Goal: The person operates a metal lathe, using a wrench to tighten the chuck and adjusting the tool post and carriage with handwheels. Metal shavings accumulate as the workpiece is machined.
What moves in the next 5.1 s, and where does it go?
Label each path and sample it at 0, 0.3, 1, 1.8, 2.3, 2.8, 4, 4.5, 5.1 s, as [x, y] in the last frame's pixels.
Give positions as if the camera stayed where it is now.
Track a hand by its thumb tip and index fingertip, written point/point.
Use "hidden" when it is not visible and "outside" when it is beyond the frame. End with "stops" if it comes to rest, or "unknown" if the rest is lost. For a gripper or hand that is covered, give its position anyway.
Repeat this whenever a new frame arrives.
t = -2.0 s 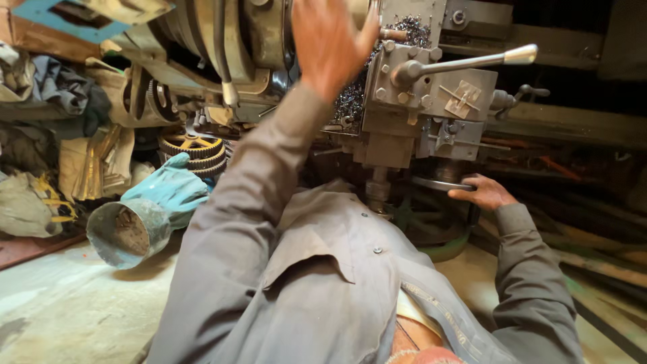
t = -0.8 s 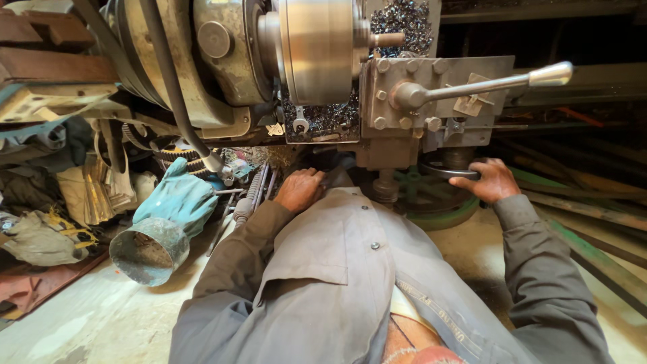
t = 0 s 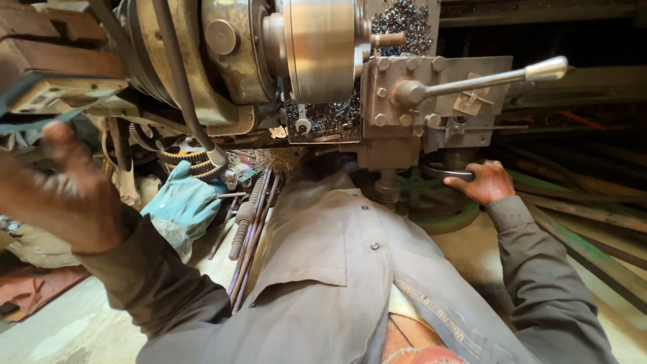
metal depth gauge plate with pin: [472, 97] [472, 97] [508, 48] [412, 14] [416, 11] [417, 10] [394, 31] [397, 31] [399, 29]
round steel lathe chuck: [321, 49] [321, 49] [323, 46] [325, 47] hidden hidden [325, 13] [324, 16] [323, 10]
large steel handwheel with crank handle: [448, 171] [464, 171] stops
left hand: [53, 143]/outside [62, 117]/outside [303, 97]/outside [307, 103]/[292, 3] unknown
right hand: [449, 183]/[469, 170] [483, 142]/[503, 141] [499, 66]/[513, 51] [418, 2]/[413, 8] outside/[416, 2] [420, 0]/[416, 1] [397, 24]/[402, 8] [396, 22]/[404, 5] [398, 19]/[407, 4]

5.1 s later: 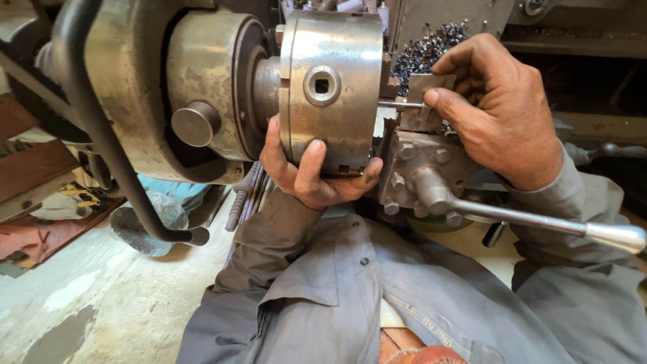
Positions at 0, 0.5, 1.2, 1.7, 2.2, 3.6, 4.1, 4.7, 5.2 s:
metal depth gauge plate with pin: [427, 103] [425, 103] [520, 112] [518, 147] [517, 173] stops
round steel lathe chuck: [332, 91] [330, 92] [330, 99] [324, 166] [324, 166] [339, 128] [329, 125] stops
large steel handwheel with crank handle: [480, 217] [480, 217] [480, 217] [480, 217] [480, 217] [476, 205] [475, 197] [477, 198] [480, 195]
left hand: [380, 159]/[316, 144] [379, 157]/[316, 143] [376, 154]/[318, 139] [214, 273]/[178, 272] [48, 181]/outside [382, 103]/[305, 63] [347, 209]/[350, 192] [375, 228]/[385, 219] [373, 229]/[379, 226]
right hand: [429, 91]/[443, 73] [426, 91]/[446, 76] [538, 106]/[553, 94] [534, 169]/[551, 160] [534, 214]/[542, 216] [487, 216]/[517, 216] [487, 207]/[510, 210] [491, 210]/[517, 206] [489, 203]/[520, 202]

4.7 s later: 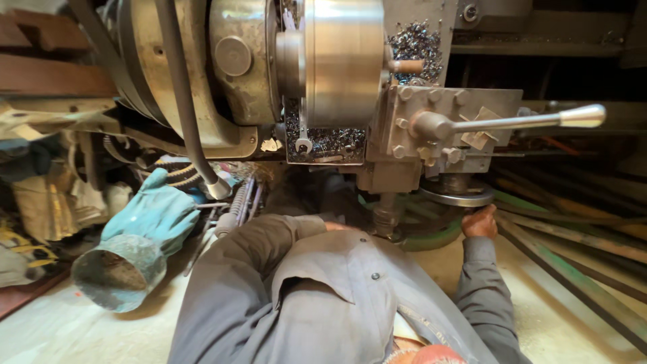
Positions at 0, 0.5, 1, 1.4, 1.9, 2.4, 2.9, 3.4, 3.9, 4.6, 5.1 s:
large steel handwheel with crank handle: [456, 194] [459, 193] [459, 191] [466, 192] [472, 191] [467, 192] [459, 193] stops
small steel handwheel: [385, 233] [386, 237] [387, 234] [396, 232] [401, 234] [400, 233] stops
left hand: [369, 238]/[375, 231] [366, 241]/[371, 240] [381, 238]/[385, 238] [387, 236]/[390, 240] [400, 253]/[403, 260] [398, 238]/[400, 242] [392, 241]/[392, 245] [382, 216]/[391, 216] [388, 218]/[392, 223] [380, 225]/[379, 232] [387, 225]/[391, 223]
right hand: [470, 209]/[491, 202] [466, 203]/[492, 200] [437, 195]/[453, 184] [465, 215]/[466, 210] [412, 192]/[432, 186] [473, 208]/[484, 189] [458, 206]/[474, 187] [454, 205]/[474, 185] [483, 204]/[482, 180] [466, 205]/[480, 187] [458, 205]/[476, 191]

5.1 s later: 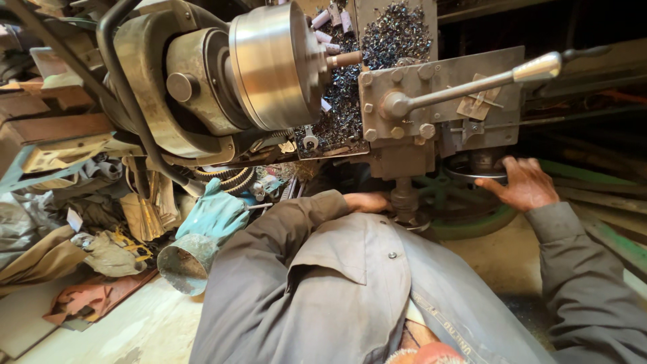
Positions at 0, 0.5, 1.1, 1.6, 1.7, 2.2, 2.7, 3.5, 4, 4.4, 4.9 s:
left hand: [402, 212]/[409, 210] [415, 208]/[422, 210] [415, 205]/[420, 208] [395, 221]/[406, 223] [394, 220]/[402, 221] [397, 218]/[398, 222] [400, 218]/[404, 215] [418, 209]/[422, 208] [418, 210]/[422, 209] [414, 213]/[420, 214] [405, 217]/[400, 219]
right hand: [479, 185]/[504, 167] [469, 184]/[503, 176] [477, 188]/[506, 175] [516, 174]/[509, 147] [500, 186]/[508, 157] [483, 186]/[506, 167] [472, 185]/[501, 176] [460, 183]/[491, 177] stops

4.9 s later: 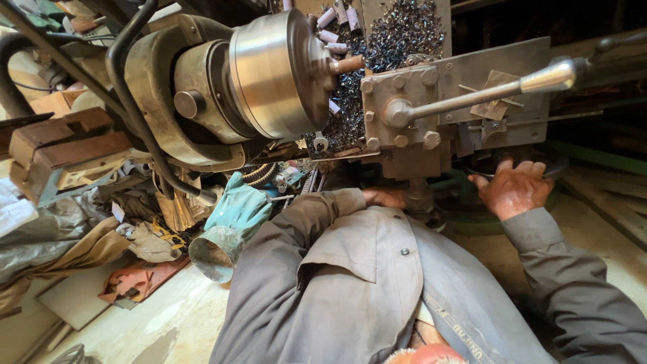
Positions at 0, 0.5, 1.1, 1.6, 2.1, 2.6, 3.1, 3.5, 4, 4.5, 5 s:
metal depth gauge plate with pin: [495, 96] [495, 96] [495, 96] [495, 96] [495, 96] [495, 96] [506, 101] [443, 27] [384, 45] stops
large steel handwheel with crank handle: [508, 166] [510, 167] [506, 169] [495, 167] [498, 169] [504, 171] stops
left hand: [418, 215]/[412, 216] [421, 212]/[427, 213] [248, 242]/[269, 225] [101, 199]/[107, 197] [106, 193]/[114, 187] [91, 194]/[73, 192] [163, 179]/[124, 161] [169, 165]/[144, 148] [167, 163]/[150, 149] stops
right hand: [472, 179]/[508, 174] [471, 180]/[508, 174] [475, 182]/[512, 174] [483, 178]/[517, 171] [480, 178]/[516, 170] [554, 181]/[554, 158] [482, 113]/[516, 76] [453, 20]/[460, 13] [383, 36]/[381, 28] [381, 34]/[378, 26] [382, 34]/[381, 32]

